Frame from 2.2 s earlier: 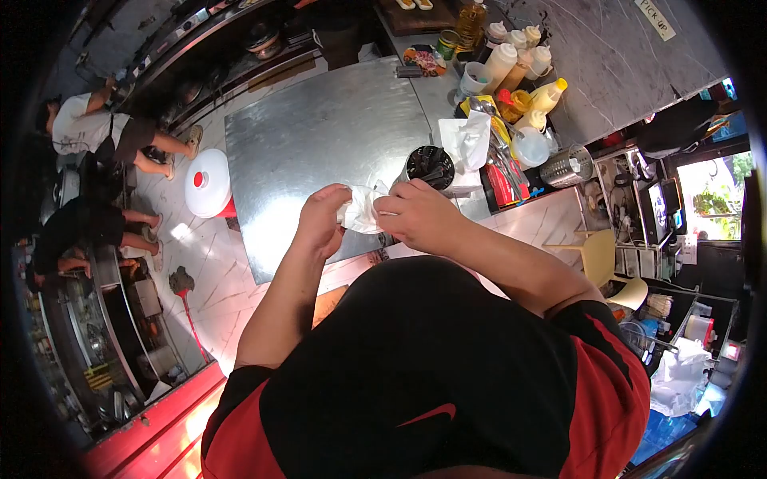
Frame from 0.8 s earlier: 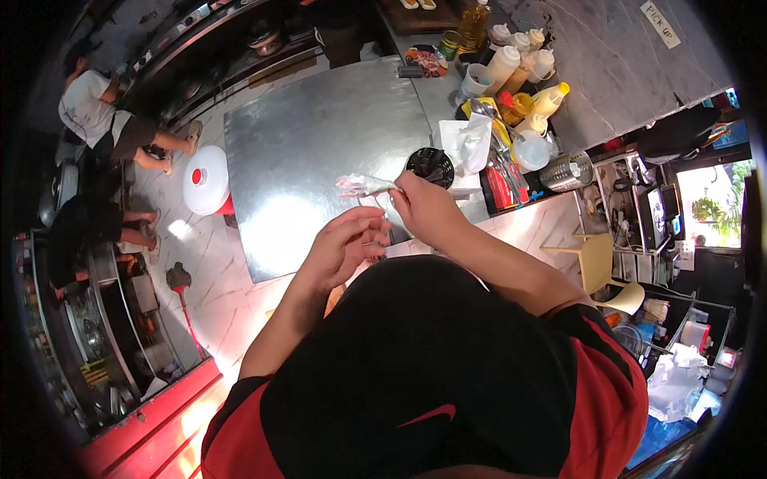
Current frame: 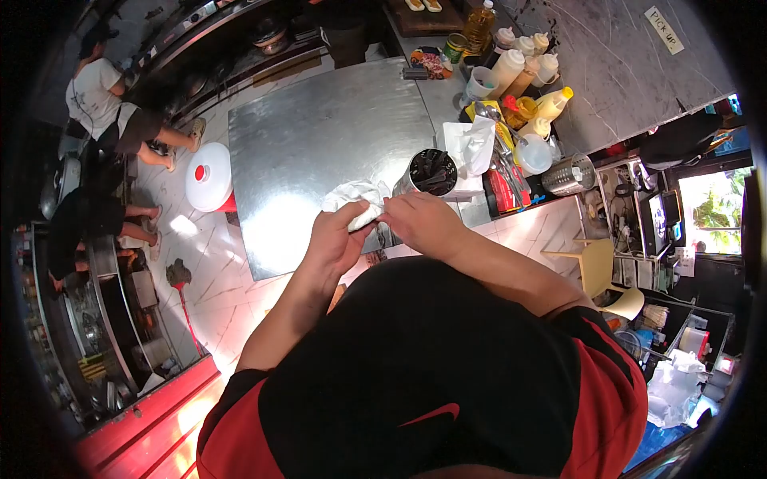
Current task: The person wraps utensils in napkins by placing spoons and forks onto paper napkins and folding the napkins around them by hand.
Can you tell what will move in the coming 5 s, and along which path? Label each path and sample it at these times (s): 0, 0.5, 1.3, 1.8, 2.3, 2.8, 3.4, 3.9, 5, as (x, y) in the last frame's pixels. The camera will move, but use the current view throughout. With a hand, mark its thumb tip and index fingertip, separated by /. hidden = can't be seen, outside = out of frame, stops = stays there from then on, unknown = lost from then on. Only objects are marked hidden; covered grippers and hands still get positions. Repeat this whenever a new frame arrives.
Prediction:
white paper napkin: (357, 201) (353, 212) (368, 207) (376, 209) (367, 196) (379, 211) (370, 215) (365, 223) (381, 224)
metal spoon and fork pair: hidden (375, 211) hidden hidden hidden (416, 243) (411, 241) hidden (393, 234)
left hand: (362, 202)/(365, 190) (347, 204)/(361, 194) (368, 197)/(370, 191) (368, 202)/(376, 180) (364, 193)/(364, 194) (364, 208)/(366, 208) (361, 205)/(365, 203) (361, 213)/(356, 215) (375, 211)/(370, 209)
right hand: (384, 219)/(393, 212) (381, 217)/(392, 212) (375, 216)/(386, 224) (379, 221)/(385, 235) (380, 210)/(395, 224) (384, 180)/(369, 217) (369, 208)/(379, 219) (368, 222)/(379, 223) (398, 242)/(402, 252)

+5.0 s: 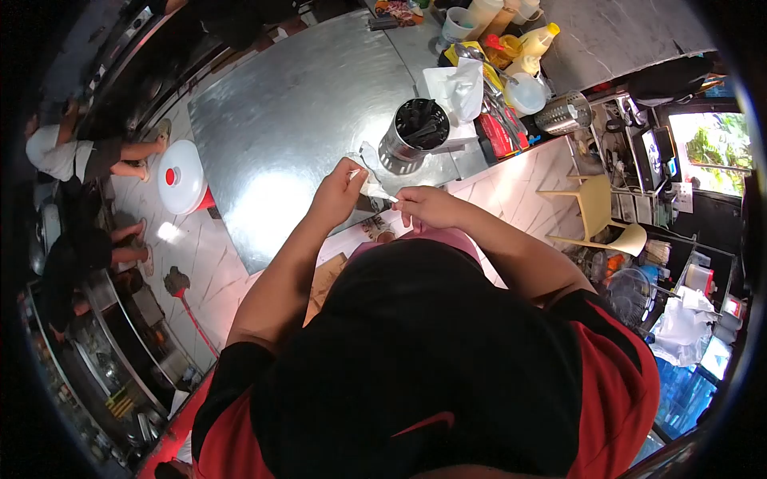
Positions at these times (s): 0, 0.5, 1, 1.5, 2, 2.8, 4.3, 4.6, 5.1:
white paper napkin: (374, 188) (383, 154) (378, 150) stops
metal spoon and fork pair: (391, 199) (399, 191) (389, 173) (397, 179) (405, 179) stops
translucent round plastic container: (525, 93) (525, 93) (525, 93) (525, 93) (525, 93) hidden (537, 110) (541, 125) (541, 125)
left hand: (364, 175)/(359, 174) (359, 193)/(357, 193) (360, 209)/(357, 204) (366, 206)/(364, 201) (400, 132)/(394, 126) (479, 135)/(473, 133) (487, 151)/(480, 149) (482, 157)/(476, 156) (492, 159)/(487, 157)
right hand: (395, 205)/(401, 214) (392, 182)/(389, 186) (387, 182)/(395, 176) (403, 204)/(407, 195) (480, 187)/(482, 181) (507, 74)/(508, 72) (509, 115)/(510, 113) (546, 125)/(550, 128) (544, 127)/(544, 129)

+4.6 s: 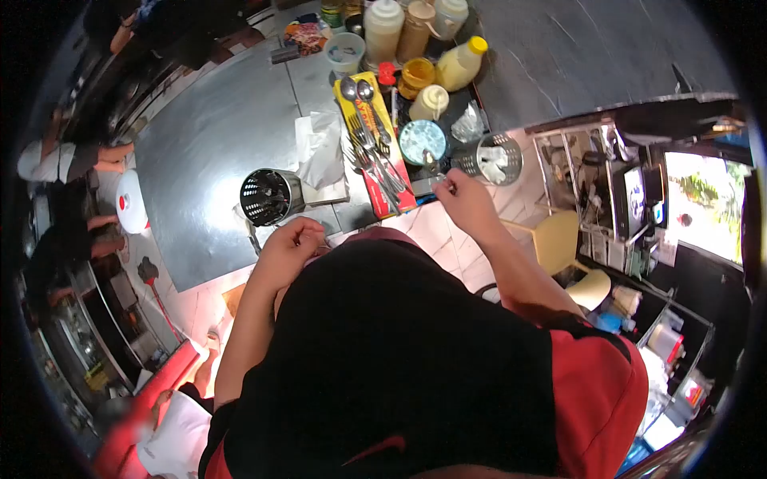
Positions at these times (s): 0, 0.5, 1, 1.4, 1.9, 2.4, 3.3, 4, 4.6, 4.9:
metal spoon and fork pair: hidden (383, 161) (381, 154) (382, 154) (363, 186) (269, 231) (201, 256) (201, 260) (191, 257) (186, 239)
white paper napkin: (321, 148) (321, 148) (321, 148) (321, 148) (321, 148) (321, 148) (321, 148) (324, 146) (290, 151) (184, 221)
left hand: (320, 236)/(320, 232) (332, 239)/(332, 233) (368, 418)/(382, 421) outside (322, 217)/(326, 213) (255, 230)/(266, 229) (196, 248)/(207, 251) (200, 263)/(206, 271) (191, 261)/(197, 268) (188, 244)/(195, 252)
right hand: (435, 183)/(445, 185) (443, 180)/(445, 181) (388, 168)/(395, 162) (391, 164)/(399, 160) (354, 204)/(360, 204) (301, 218)/(301, 231) (202, 277)/(218, 276) (320, 133)/(349, 134) (325, 108)/(333, 119) (196, 171)/(211, 146)

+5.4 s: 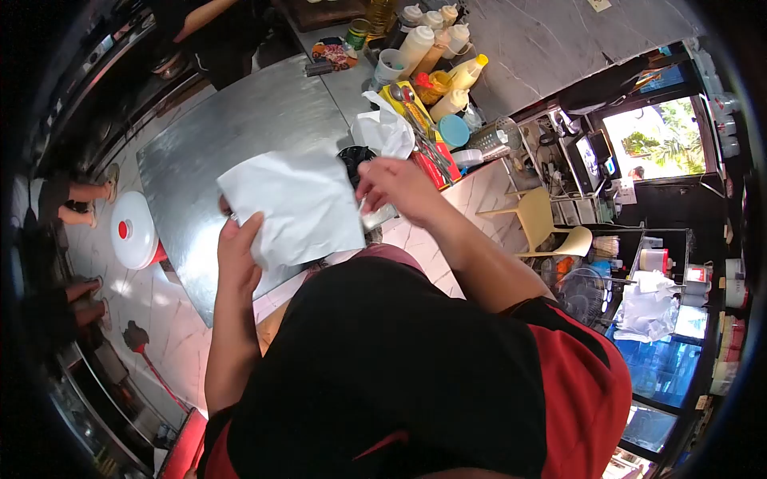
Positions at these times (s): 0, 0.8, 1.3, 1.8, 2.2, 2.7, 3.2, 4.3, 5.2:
metal spoon and fork pair: (226, 208) hidden hidden hidden hidden hidden hidden (209, 236) (215, 229)
white paper napkin: (294, 206) (243, 238) (273, 307) (212, 227) (270, 315) (272, 316) (261, 244) (266, 221) (258, 222)
white paper napkin: (388, 132) (408, 110) (271, 219) (277, 227) (279, 233) (273, 233) (253, 247) (257, 209) (255, 222)
left hand: (259, 214)/(260, 202) (227, 243)/(230, 225) (234, 227)/(259, 208) (236, 242)/(259, 221) (239, 240)/(264, 219) (226, 241)/(250, 216) (236, 253)/(245, 223) (245, 243)/(227, 230) (239, 247)/(231, 238)
right hand: (364, 169)/(363, 178) (428, 89)/(423, 89) (304, 176)/(289, 166) (308, 200)/(292, 188) (311, 201)/(294, 188) (306, 201)/(296, 191) (304, 185)/(297, 157) (286, 180)/(279, 176) (299, 194)/(297, 185)

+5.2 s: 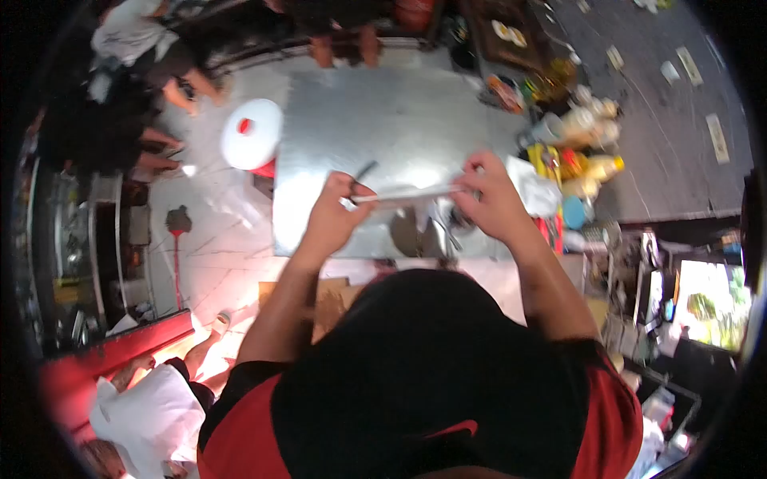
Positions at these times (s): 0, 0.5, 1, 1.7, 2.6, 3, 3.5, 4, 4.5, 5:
metal spoon and fork pair: (358, 178) (393, 194) (351, 202) (383, 188) hidden hidden hidden hidden hidden hidden
white paper napkin: (407, 198) (397, 218) (405, 232) (402, 234) (409, 232) (410, 228) (403, 219) (412, 223) (404, 219) (474, 246)
white paper napkin: (407, 195) (397, 218) (405, 230) (402, 233) (409, 231) (410, 227) (403, 219) (412, 223) (404, 219) (474, 246)
left hand: (370, 206)/(367, 195) (391, 216)/(389, 211) (350, 215)/(364, 215) (369, 211)/(373, 221) (373, 212)/(383, 191) (376, 211)/(382, 179) (383, 206)/(375, 190) (380, 205)/(373, 190) (379, 219)/(372, 204) (456, 251)/(453, 233)
right hand: (457, 197)/(458, 188) (402, 225)/(403, 208) (388, 212)/(392, 202) (382, 206)/(389, 191) (395, 192)/(403, 197) (397, 195)/(403, 197) (400, 182)/(402, 182) (396, 183)/(400, 179) (405, 192)/(409, 174) (475, 223)/(467, 217)

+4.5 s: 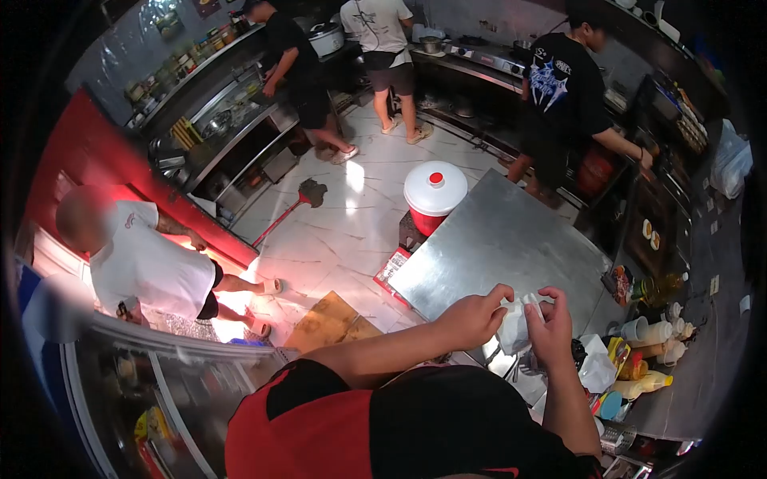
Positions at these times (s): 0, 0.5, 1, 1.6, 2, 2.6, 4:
white paper napkin: (516, 325) (546, 372) (560, 402) (560, 408) (560, 410) (552, 408) (563, 415)
white paper napkin: (516, 325) (546, 372) (560, 402) (560, 408) (560, 410) (552, 408) (563, 415)
left hand: (504, 313)/(507, 300) (535, 366)/(540, 354) (549, 402)/(555, 390) (546, 407)/(553, 395) (549, 400)/(552, 394) (551, 402)/(539, 401) (549, 397)/(536, 391)
right hand: (529, 308)/(538, 298) (557, 356)/(555, 349) (573, 390)/(570, 377) (569, 392)/(568, 386) (571, 391)/(568, 386) (566, 394)/(565, 387) (568, 396)/(569, 380)

